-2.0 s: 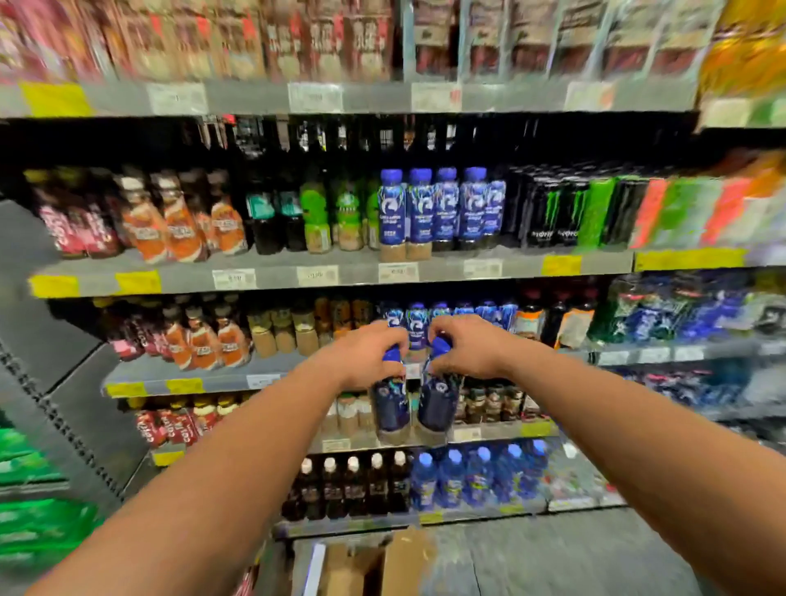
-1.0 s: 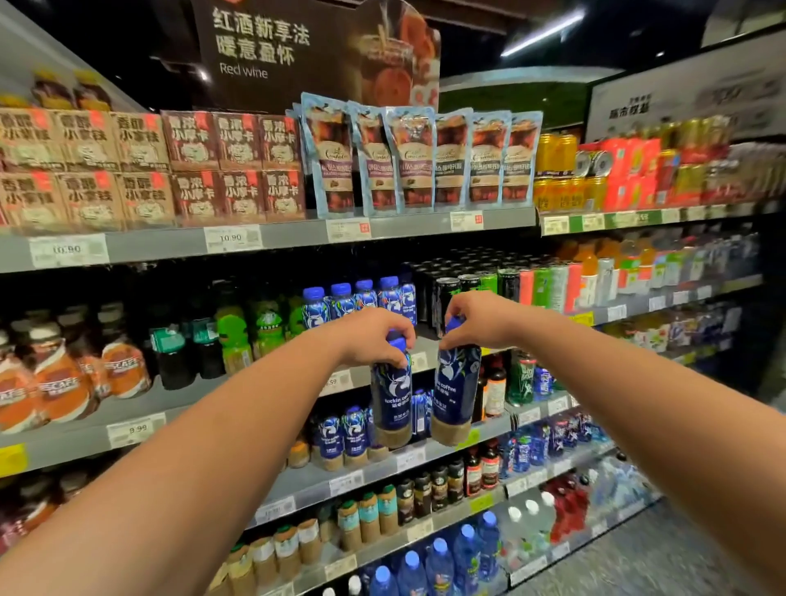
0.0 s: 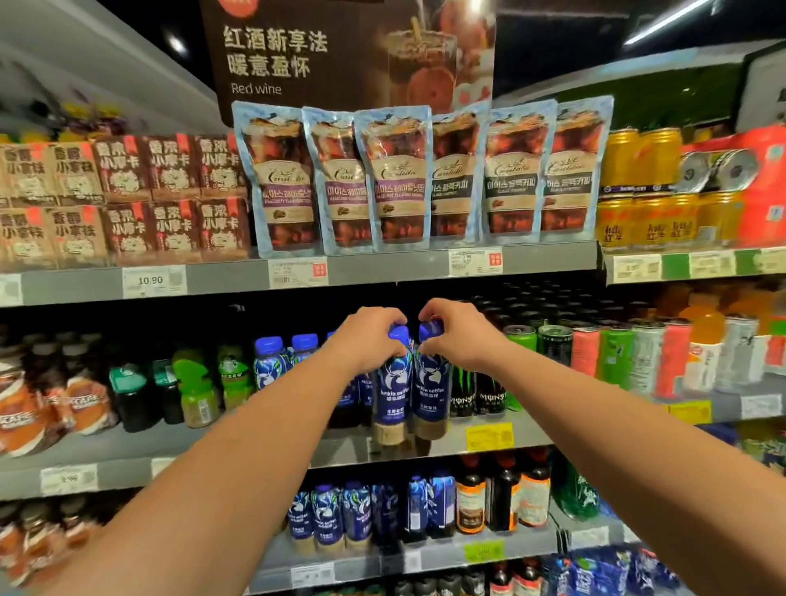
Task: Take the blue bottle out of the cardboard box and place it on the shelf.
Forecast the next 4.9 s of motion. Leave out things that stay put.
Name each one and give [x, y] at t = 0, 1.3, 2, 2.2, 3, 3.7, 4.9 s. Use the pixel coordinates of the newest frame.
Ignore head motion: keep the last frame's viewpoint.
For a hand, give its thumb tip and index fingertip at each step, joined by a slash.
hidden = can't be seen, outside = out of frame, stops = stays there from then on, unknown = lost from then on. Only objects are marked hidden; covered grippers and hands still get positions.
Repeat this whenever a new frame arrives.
blue Luckin latte bottle: [391, 387] [403, 365] [404, 370] [405, 371] [373, 373] [181, 405] [201, 389]
blue Luckin latte bottle: [430, 382] [436, 371] [437, 371] [436, 371] [410, 371] [253, 407] [248, 389]
left hand: [407, 347]/[405, 316] [411, 337]/[415, 314] [415, 344]/[411, 319] [415, 346]/[414, 319] [384, 335]/[384, 312] [205, 361]/[212, 334] [217, 352]/[224, 338]
right hand: [420, 347]/[418, 318] [423, 329]/[419, 310] [423, 351]/[421, 313] [425, 358]/[421, 314] [396, 353]/[388, 305] [220, 396]/[232, 337] [213, 367]/[230, 329]

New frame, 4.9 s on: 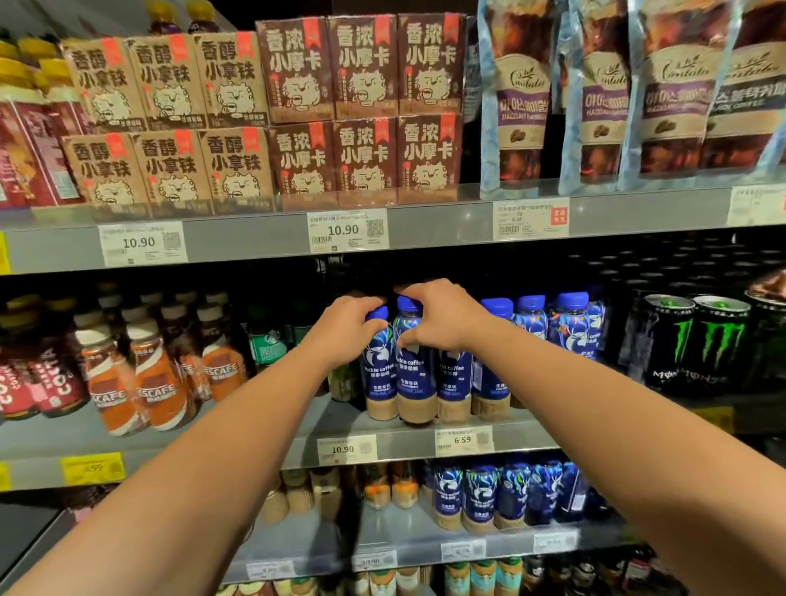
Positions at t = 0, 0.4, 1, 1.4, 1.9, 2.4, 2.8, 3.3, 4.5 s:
blue Luckin latte bottle: [378, 365] [376, 364] [378, 364] [399, 362] [402, 362] [410, 350] stops
blue Luckin latte bottle: [415, 362] [414, 361] [418, 368] [436, 365] stops
blue Luckin latte bottle: [494, 360] [494, 360] [494, 360] [494, 360] [494, 360] [494, 360] [494, 360] [494, 360] [531, 358]
blue Luckin black coffee bottle: [570, 338] [570, 338] [570, 338] [570, 338] [570, 338] [570, 338] [586, 348] [591, 349] [627, 348]
left hand: [386, 320]/[383, 302] [383, 321]/[380, 300] [389, 340]/[387, 298] [408, 337]/[408, 298] [411, 346]/[404, 302] [489, 309]/[484, 280] [560, 309]/[540, 274] [568, 308]/[543, 290] [530, 326]/[506, 287]
right hand: [395, 340]/[398, 293] [411, 352]/[392, 301] [402, 323]/[392, 302] [424, 319]/[412, 300] [424, 325]/[422, 286] [520, 289]/[509, 279] [581, 308]/[571, 279] [580, 307]/[573, 283] [538, 307]/[526, 287]

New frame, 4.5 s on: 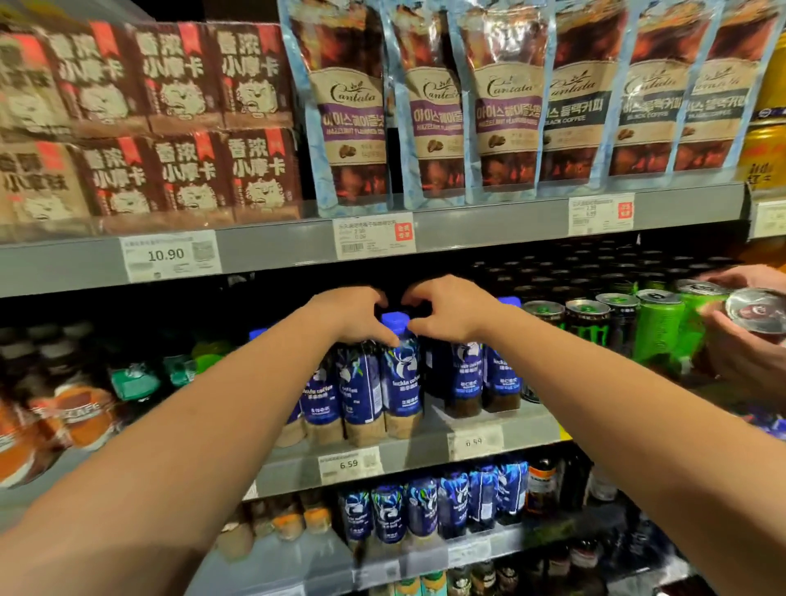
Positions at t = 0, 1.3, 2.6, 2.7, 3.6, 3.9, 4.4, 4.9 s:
blue Luckin latte bottle: [282, 399] [282, 399] [267, 388] [272, 383] [300, 378] [304, 376] [312, 385] [312, 385]
blue Luckin latte bottle: [319, 391] [319, 391] [319, 381] [322, 376] [348, 374] [351, 372] [357, 380] [357, 380]
blue Luckin latte bottle: [360, 386] [383, 378] [395, 369] stops
blue Luckin latte bottle: [400, 376] [424, 369] [407, 376] stops
left hand: [401, 342]/[385, 302] [400, 338]/[376, 312] [291, 422]/[258, 410] [299, 432]/[266, 415] [320, 426]/[292, 411] [325, 425]/[293, 413] [281, 476]/[273, 461] outside
right hand: [406, 322]/[400, 301] [408, 325]/[410, 298] [296, 423]/[326, 420] [297, 428]/[329, 420] [327, 425]/[356, 422] [330, 426]/[360, 424] [337, 483]/[352, 474] outside

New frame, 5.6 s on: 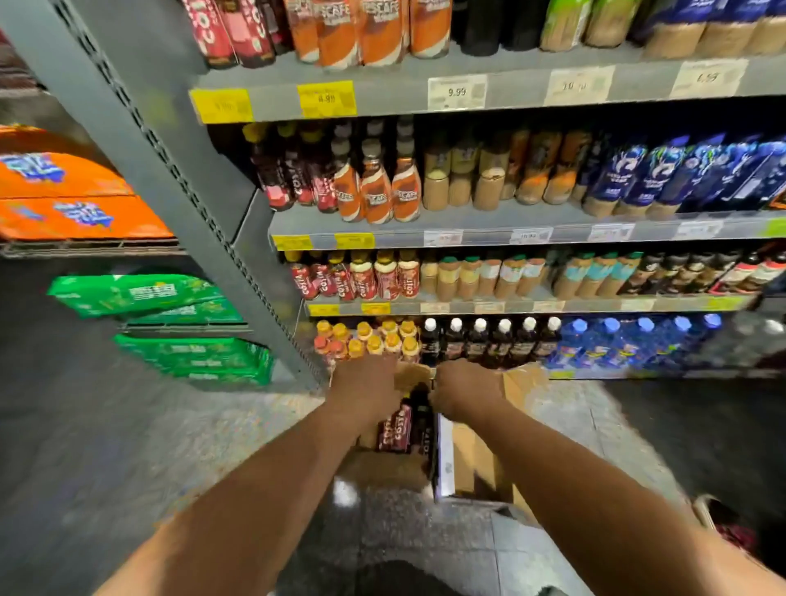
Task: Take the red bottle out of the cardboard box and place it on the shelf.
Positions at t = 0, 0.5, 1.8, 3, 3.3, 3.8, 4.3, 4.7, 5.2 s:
red Costa coffee bottle: [399, 426] [399, 426] [382, 405] [261, 287] [254, 247] [258, 187] [256, 177] [259, 192] [258, 191]
red Costa coffee bottle: [387, 430] [387, 430] [402, 413] [299, 283] [293, 240] [281, 179] [277, 173] [278, 187] [275, 187]
left hand: [399, 383]/[392, 374] [374, 418]/[373, 417] [389, 417]/[382, 406] [284, 288]/[275, 274] [277, 252]/[267, 239] [270, 196]/[260, 181] [266, 184]/[248, 167] [268, 201]/[254, 188] [263, 203]/[257, 204]
right hand: [435, 391]/[441, 388] [395, 429]/[401, 437] [386, 421]/[398, 412] [286, 307]/[296, 278] [283, 268]/[298, 238] [276, 208]/[293, 188] [275, 194]/[290, 177] [280, 211]/[298, 191] [288, 214]/[299, 204]

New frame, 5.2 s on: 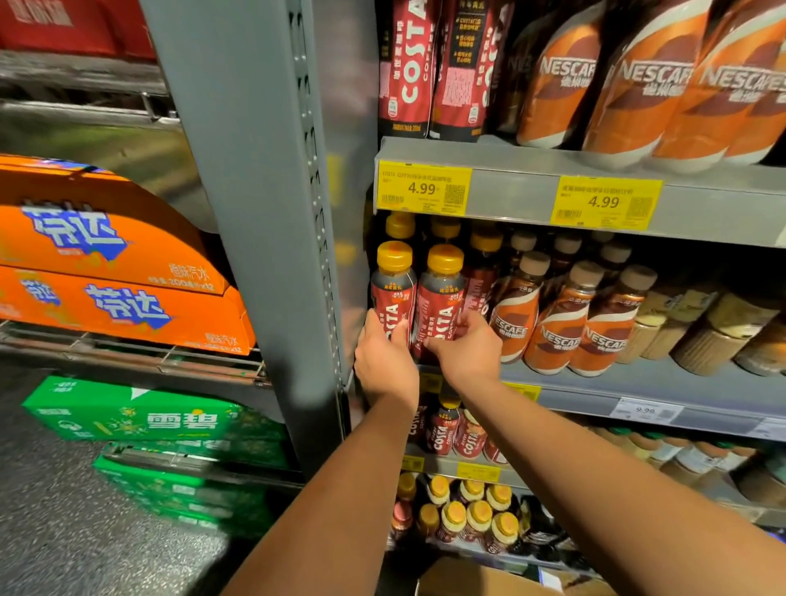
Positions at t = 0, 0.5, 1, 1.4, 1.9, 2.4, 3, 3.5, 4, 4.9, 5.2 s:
red Costa coffee bottle: outside outside outside outside outside outside [508, 560] [504, 413] [493, 311] [487, 306] [479, 304]
left hand: [398, 318]/[381, 315] [411, 378]/[407, 362] [484, 550]/[471, 542] outside outside outside [483, 562]/[505, 578] [447, 413]/[499, 425] [417, 346]/[448, 359] [420, 349]/[445, 364] [465, 422]/[449, 416]
right hand: [428, 337]/[446, 324] [444, 372]/[454, 364] [520, 559]/[525, 559] outside outside outside outside/[512, 586] [481, 456]/[510, 432] [466, 346]/[495, 328] [464, 339]/[491, 326] [503, 401]/[505, 401]

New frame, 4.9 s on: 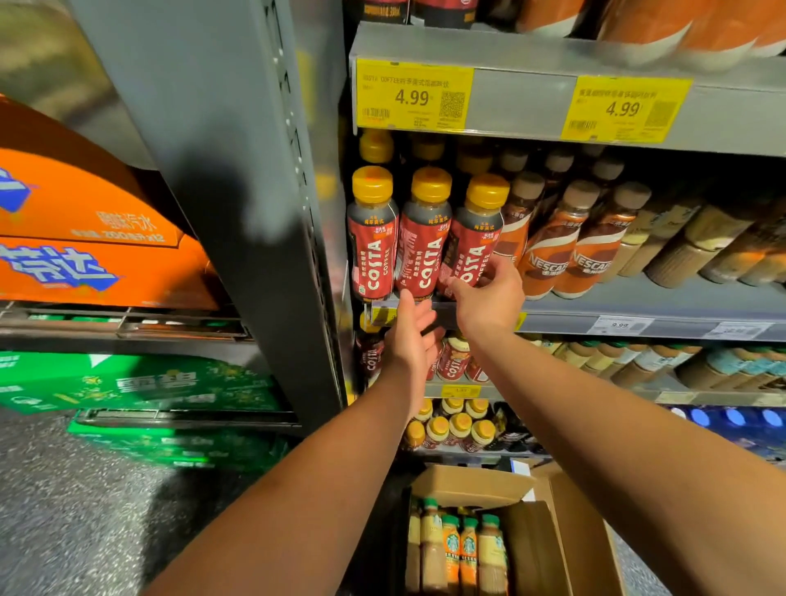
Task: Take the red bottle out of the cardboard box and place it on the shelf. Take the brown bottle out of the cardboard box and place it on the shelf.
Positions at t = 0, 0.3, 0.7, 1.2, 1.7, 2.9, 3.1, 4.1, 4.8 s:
red Costa coffee bottle: [473, 238] [408, 249] stops
brown Starbucks bottle with green cap: [432, 544] [432, 544] [432, 544] [432, 544] [431, 540] [482, 530] [501, 500] [741, 474] [666, 278]
brown Starbucks bottle with green cap: [491, 555] [491, 555] [491, 555] [491, 555] [491, 560] [509, 539] [539, 510] outside [720, 277]
left hand: [406, 290]/[430, 301] [455, 358]/[437, 352] [480, 472]/[471, 469] [475, 551]/[470, 545] [449, 567]/[427, 558] [496, 584]/[474, 546] [533, 563]/[496, 523] outside/[722, 455] [720, 304]/[657, 283]
right hand: [449, 274]/[476, 258] [491, 334]/[493, 333] [527, 505]/[530, 492] [514, 572]/[516, 569] [478, 580]/[493, 577] [495, 576]/[505, 556] [525, 554]/[536, 526] outside [714, 332]/[725, 294]

